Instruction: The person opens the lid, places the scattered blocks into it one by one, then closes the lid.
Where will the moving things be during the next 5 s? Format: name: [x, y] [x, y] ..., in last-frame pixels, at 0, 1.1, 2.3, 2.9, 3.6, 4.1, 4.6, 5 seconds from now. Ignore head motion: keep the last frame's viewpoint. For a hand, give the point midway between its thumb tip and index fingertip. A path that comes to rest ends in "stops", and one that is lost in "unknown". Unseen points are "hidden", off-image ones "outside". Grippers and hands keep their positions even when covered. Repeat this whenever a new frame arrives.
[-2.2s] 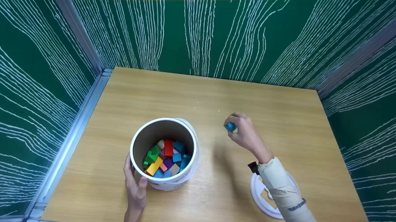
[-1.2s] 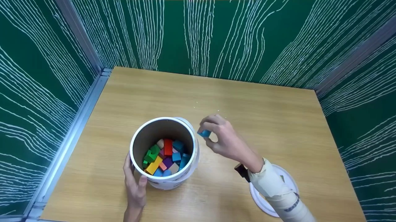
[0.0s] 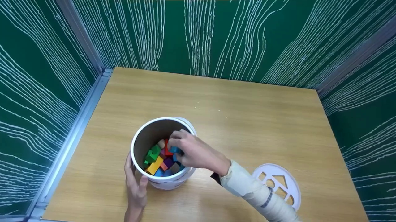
small blue wooden block: [174, 150] hidden [187, 156] stops
right hand: [180, 152] [179, 151] [224, 141] [244, 153] [268, 175] [299, 187] [306, 201] [302, 201]

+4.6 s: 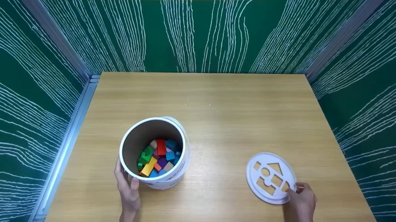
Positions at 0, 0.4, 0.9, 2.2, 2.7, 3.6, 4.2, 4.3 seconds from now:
white shape-sorter lid: [271, 178] [268, 176] [267, 175] [253, 150] [243, 127] [194, 121] [152, 144] [151, 147]
right hand: [301, 185] [298, 185] [297, 181] [276, 150] [261, 140] [216, 144] [182, 161] [181, 163]

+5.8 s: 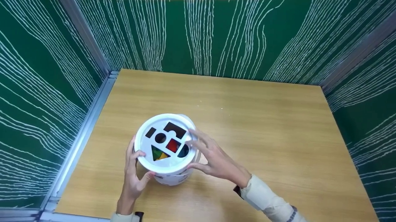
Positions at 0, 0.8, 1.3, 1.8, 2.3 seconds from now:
white shape-sorter lid: [166, 143] [166, 143] [165, 143] [192, 111] [228, 91]
white bucket of blocks: [167, 152] [167, 151] [166, 151] [193, 124] [225, 106]
left hand: [159, 159] [163, 158] [166, 161] [191, 131] [221, 112]
right hand: [195, 153] [204, 144] [172, 136] [202, 100] [240, 77]

